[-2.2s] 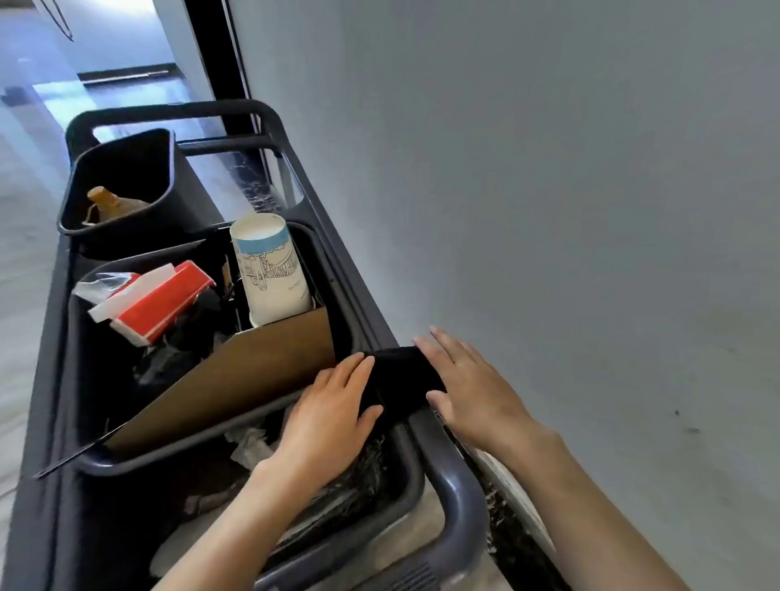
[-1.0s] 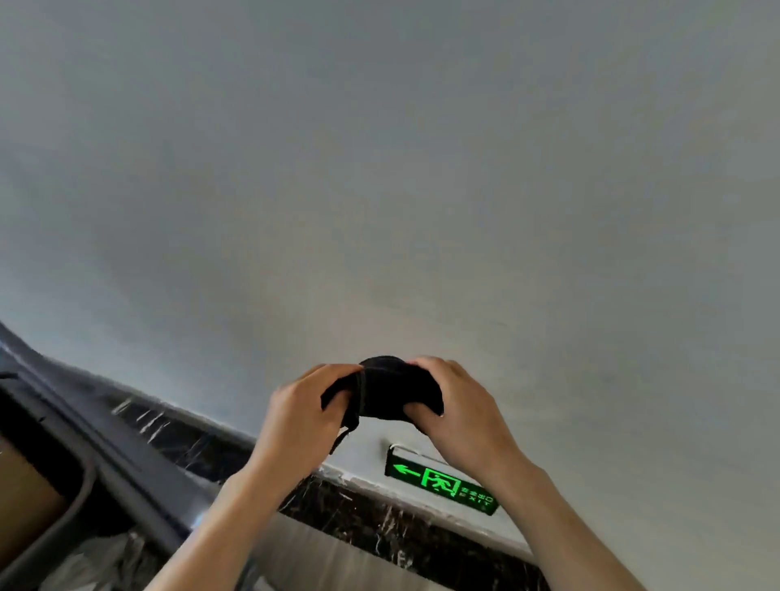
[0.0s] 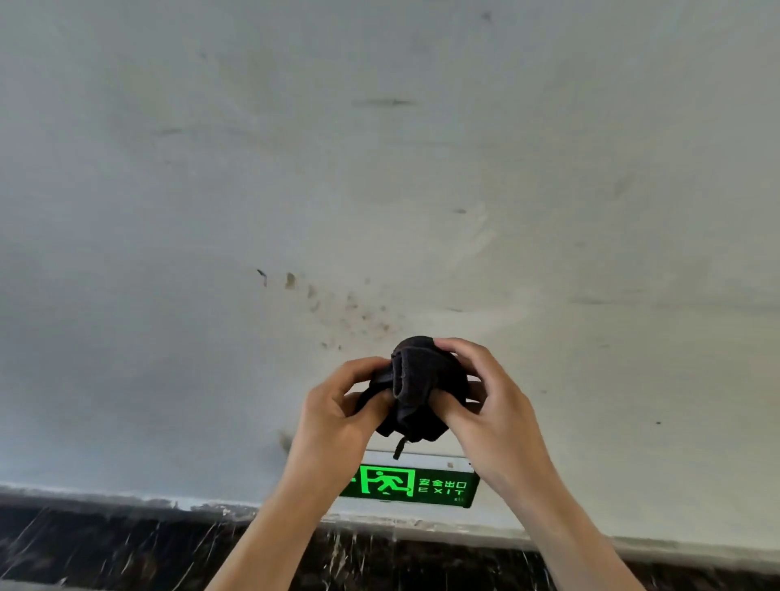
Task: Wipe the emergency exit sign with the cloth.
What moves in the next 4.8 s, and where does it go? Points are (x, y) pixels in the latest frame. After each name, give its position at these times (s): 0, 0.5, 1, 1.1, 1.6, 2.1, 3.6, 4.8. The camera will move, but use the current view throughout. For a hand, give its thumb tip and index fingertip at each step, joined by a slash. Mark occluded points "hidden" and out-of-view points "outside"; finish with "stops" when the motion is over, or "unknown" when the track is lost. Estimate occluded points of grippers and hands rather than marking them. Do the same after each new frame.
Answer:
black cloth: (414, 386) (395, 465) (386, 468) (390, 466) (352, 463) (304, 468) (426, 475) (447, 515)
left hand: (389, 395)/(402, 366) (376, 453)/(388, 439) (343, 396)/(344, 358) (352, 383)/(355, 345) (354, 356)/(364, 327) stops
right hand: (426, 391)/(430, 345) (397, 463)/(403, 433) (393, 466)/(405, 440) (398, 467)/(411, 445) (362, 482)/(361, 461) (318, 501)/(312, 458) (449, 512)/(441, 464) (446, 538)/(455, 506)

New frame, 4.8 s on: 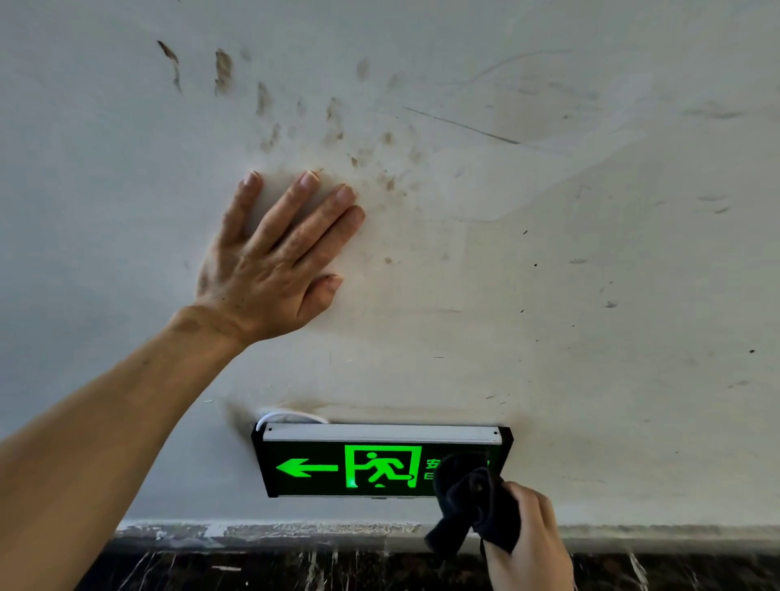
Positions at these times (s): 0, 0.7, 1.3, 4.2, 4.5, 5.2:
black cloth: (473, 504) (515, 452) (514, 459) hidden (285, 548) (375, 488)
left hand: (335, 260)/(350, 192) (335, 259)/(349, 193) (335, 259)/(350, 193) (340, 264)/(354, 197) (335, 260)/(351, 196) (330, 458)/(363, 434)
right hand: (472, 539)/(483, 491) (499, 465)/(527, 425) (498, 454)/(521, 429) unknown

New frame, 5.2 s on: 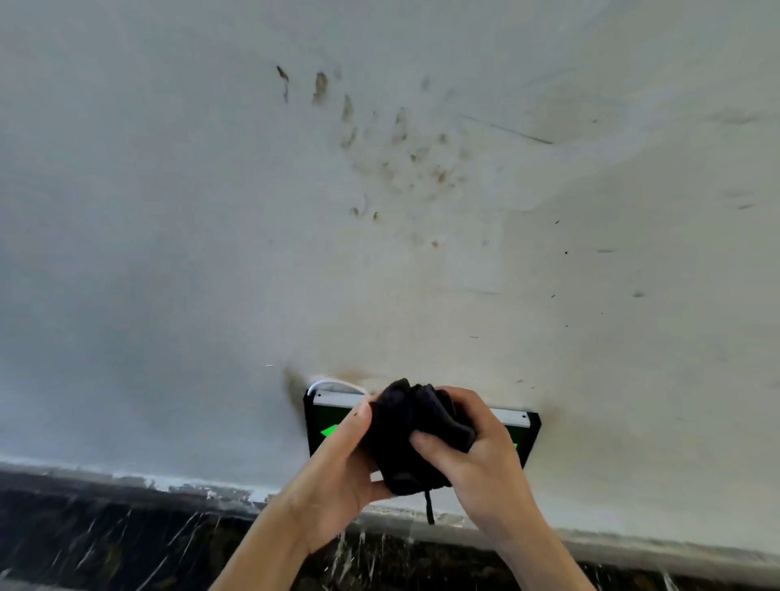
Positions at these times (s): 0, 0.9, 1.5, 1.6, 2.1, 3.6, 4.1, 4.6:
black cloth: (414, 435) (252, 389) (290, 400) (288, 404) (299, 438) (385, 428) (429, 441) (446, 443)
left hand: (378, 406)/(404, 395) (263, 392)/(239, 370) (298, 417)/(296, 381) (297, 422)/(295, 386) (299, 451)/(306, 423) (399, 450)/(385, 418) (446, 481)/(435, 423) (468, 504)/(475, 442)
right hand: (410, 437)/(420, 403) (412, 295)/(411, 241) (408, 291)/(408, 241) (407, 290)/(409, 240) (408, 290)/(409, 239) (408, 289)/(407, 240) (425, 295)/(416, 245) (531, 285)/(547, 233)

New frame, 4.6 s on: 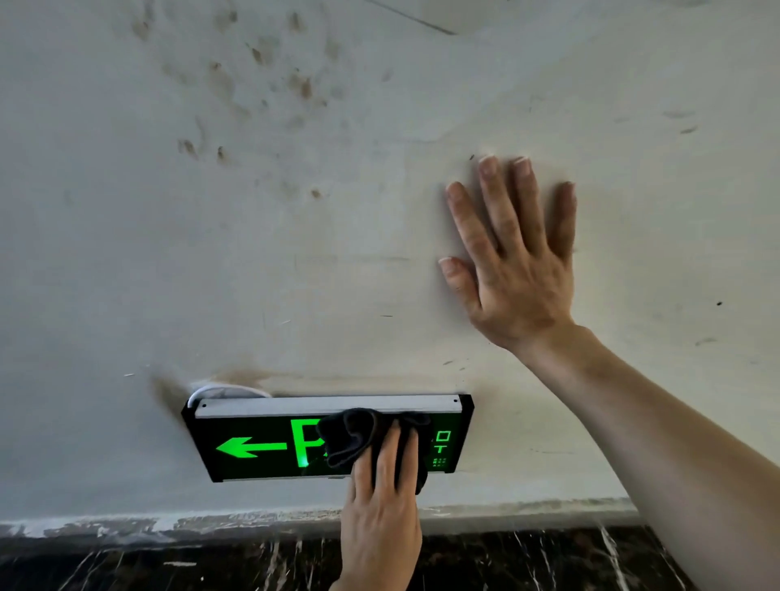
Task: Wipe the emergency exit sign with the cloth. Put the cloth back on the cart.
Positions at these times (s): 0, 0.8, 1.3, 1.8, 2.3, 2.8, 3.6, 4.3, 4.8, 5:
black cloth: (372, 441) (432, 466) (358, 462) (238, 460) (187, 478) (274, 462) (353, 459) hidden hidden hidden
left hand: (399, 508)/(404, 436) (395, 506)/(419, 486) (310, 504)/(341, 494) (171, 537)/(234, 485) (175, 547)/(213, 490) (245, 462)/(256, 420) (318, 472)/(339, 409) unknown
right hand: (450, 246)/(463, 176) (445, 248)/(461, 176) (450, 247)/(466, 176) (450, 250)/(466, 176) (448, 248)/(465, 174) (438, 301)/(458, 220) (386, 398)/(365, 380) unknown

